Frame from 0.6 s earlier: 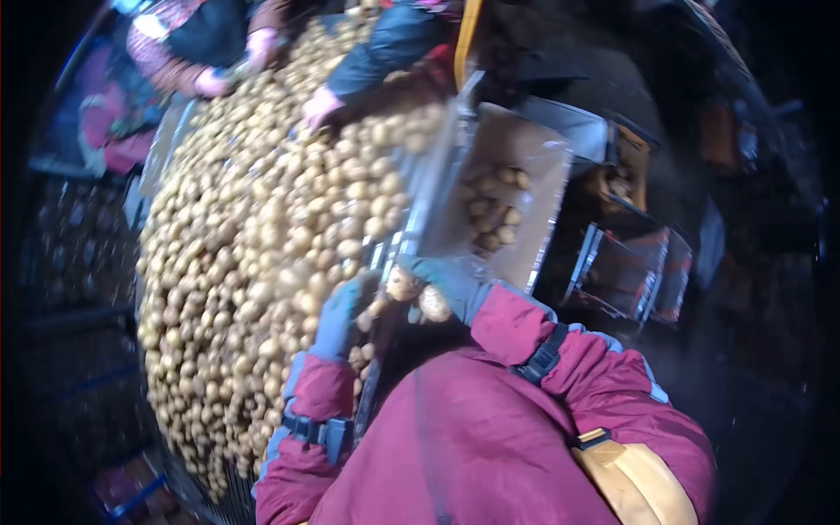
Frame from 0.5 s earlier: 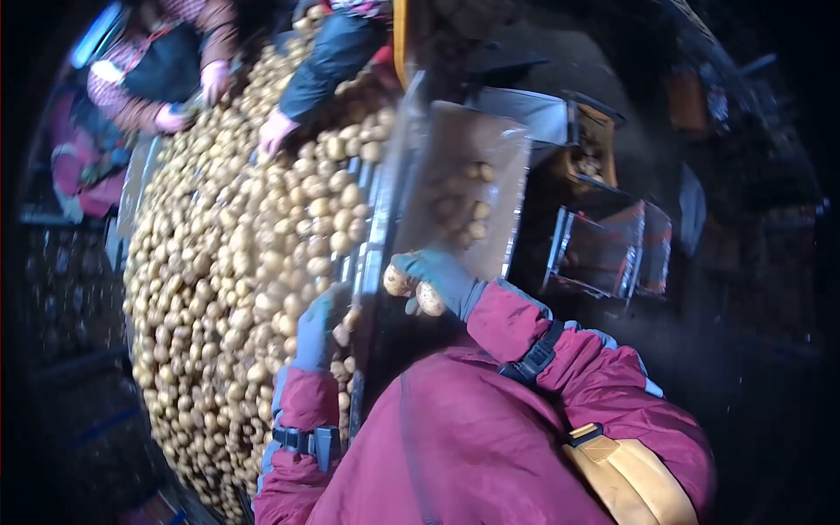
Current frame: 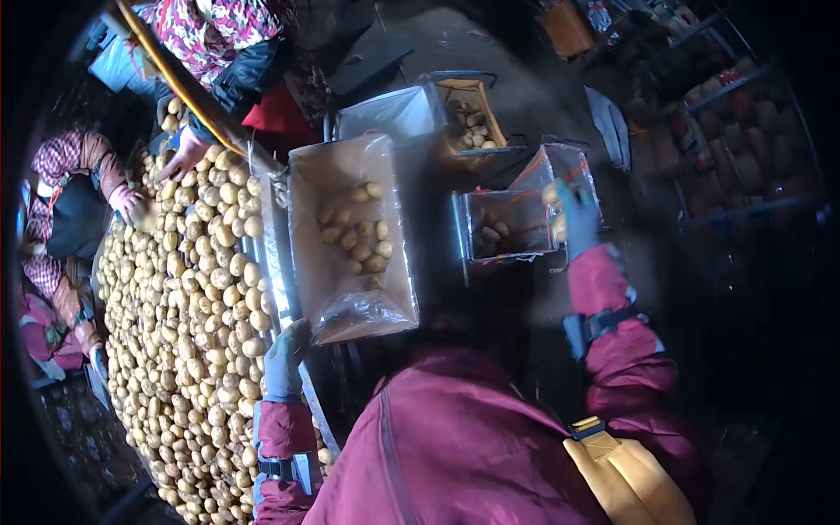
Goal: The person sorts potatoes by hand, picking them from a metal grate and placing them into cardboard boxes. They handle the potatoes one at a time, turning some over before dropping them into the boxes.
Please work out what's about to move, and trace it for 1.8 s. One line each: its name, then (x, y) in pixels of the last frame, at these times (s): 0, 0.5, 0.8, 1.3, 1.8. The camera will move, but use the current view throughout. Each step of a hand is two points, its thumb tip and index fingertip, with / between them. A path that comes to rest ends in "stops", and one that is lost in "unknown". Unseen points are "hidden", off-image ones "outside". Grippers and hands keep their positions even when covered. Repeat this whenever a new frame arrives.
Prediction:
pale yellow potato: (560, 227) (483, 256) (352, 318) (294, 360) (299, 358)
left hand: (286, 332)/(300, 323) (319, 325)/(330, 314) (343, 339)/(325, 307) (282, 369)/(290, 357) (246, 378)/(249, 368)
right hand: (556, 187)/(557, 188) (480, 206)/(453, 224) (337, 279)/(321, 295) (282, 360)/(279, 360) (286, 334)/(297, 357)

